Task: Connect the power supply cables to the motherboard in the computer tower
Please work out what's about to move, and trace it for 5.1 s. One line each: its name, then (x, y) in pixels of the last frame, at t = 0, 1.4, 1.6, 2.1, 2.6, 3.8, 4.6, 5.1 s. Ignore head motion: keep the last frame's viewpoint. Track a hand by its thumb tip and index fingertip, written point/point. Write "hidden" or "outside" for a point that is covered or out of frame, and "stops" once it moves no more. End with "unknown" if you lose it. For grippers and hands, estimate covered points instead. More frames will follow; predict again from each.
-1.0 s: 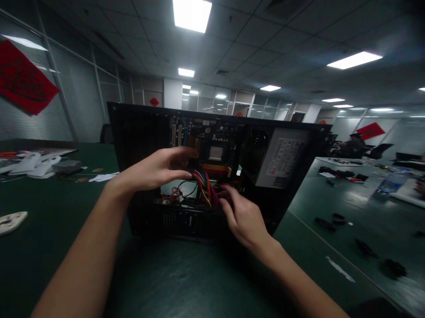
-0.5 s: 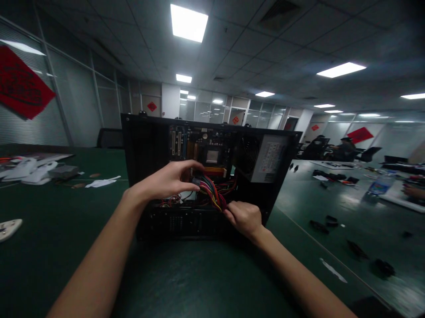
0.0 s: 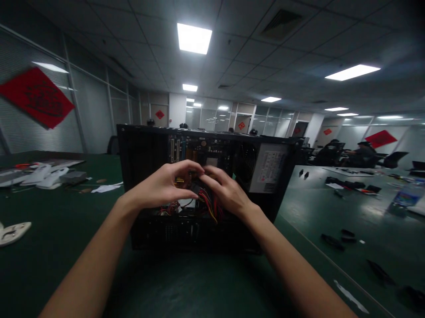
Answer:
left hand: (198, 198)/(205, 174) (203, 193)/(207, 192) (201, 193)/(206, 191) (201, 191)/(202, 192) (200, 192)/(201, 193) (201, 192)/(200, 192) (204, 189)/(203, 191) (203, 189)/(204, 190)
right hand: (210, 187)/(198, 181) (221, 194)/(216, 190) (220, 193)/(215, 190) (219, 193)/(213, 191) (216, 192)/(212, 193) (214, 192)/(212, 191) stops

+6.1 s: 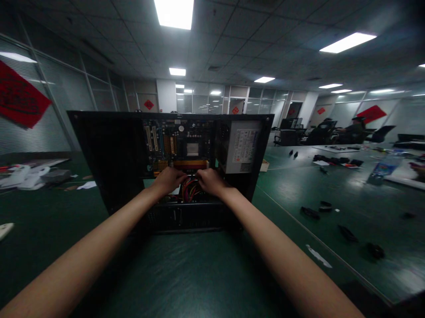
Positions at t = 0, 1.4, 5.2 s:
black computer tower case: (181, 172) (180, 180) (53, 220)
left hand: (186, 177)/(188, 178) (180, 219)/(175, 198) unknown
right hand: (201, 179)/(197, 178) (245, 177)/(234, 174) (105, 250)/(134, 206)

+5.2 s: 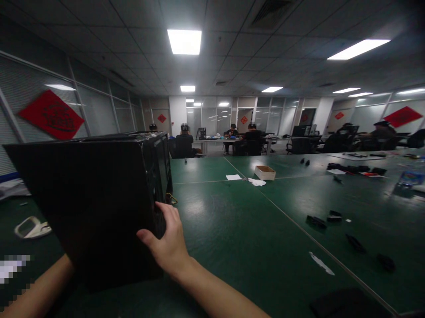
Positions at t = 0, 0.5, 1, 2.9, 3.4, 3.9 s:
black computer tower case: (106, 208) (107, 209) (178, 202) (180, 184) stops
multicolored power cable bundle with black connector: (200, 195) (200, 195) (200, 195) (200, 195) (198, 196) (191, 190)
right hand: (136, 231)/(153, 203) (147, 215)/(158, 199) (219, 190)/(207, 188) unknown

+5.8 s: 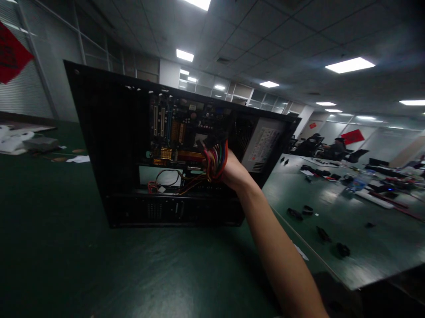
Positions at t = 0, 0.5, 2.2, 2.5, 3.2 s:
multicolored power cable bundle with black connector: (214, 159) (209, 163) (200, 166) (197, 163) (206, 165)
right hand: (200, 152)/(199, 151) (199, 152)/(194, 153) (198, 154)/(191, 155) (195, 158)/(187, 157) (212, 155)/(202, 151)

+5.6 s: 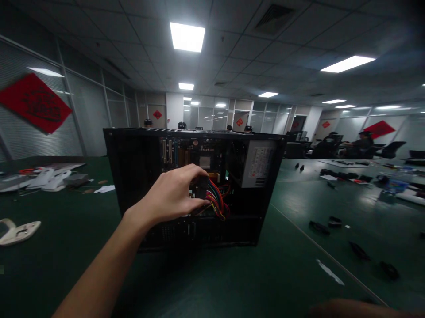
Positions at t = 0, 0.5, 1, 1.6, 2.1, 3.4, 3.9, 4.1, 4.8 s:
multicolored power cable bundle with black connector: (212, 194) (214, 196) (213, 197) (202, 198) (203, 198) (200, 202) stops
left hand: (209, 203)/(209, 180) (208, 202)/(209, 180) (206, 203)/(208, 179) (199, 200)/(206, 181) (196, 187)/(199, 183) (194, 194)/(191, 198) (197, 196)/(192, 206) (199, 196)/(193, 206) (197, 196)/(197, 202)

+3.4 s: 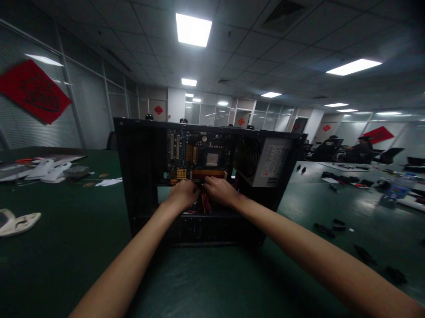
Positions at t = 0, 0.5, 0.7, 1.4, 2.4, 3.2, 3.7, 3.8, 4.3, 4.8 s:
left hand: (199, 191)/(196, 195) (202, 193)/(198, 203) (204, 193)/(198, 203) (203, 193)/(202, 199) (204, 193)/(200, 203) (201, 192)/(199, 200) (203, 191)/(201, 199) stops

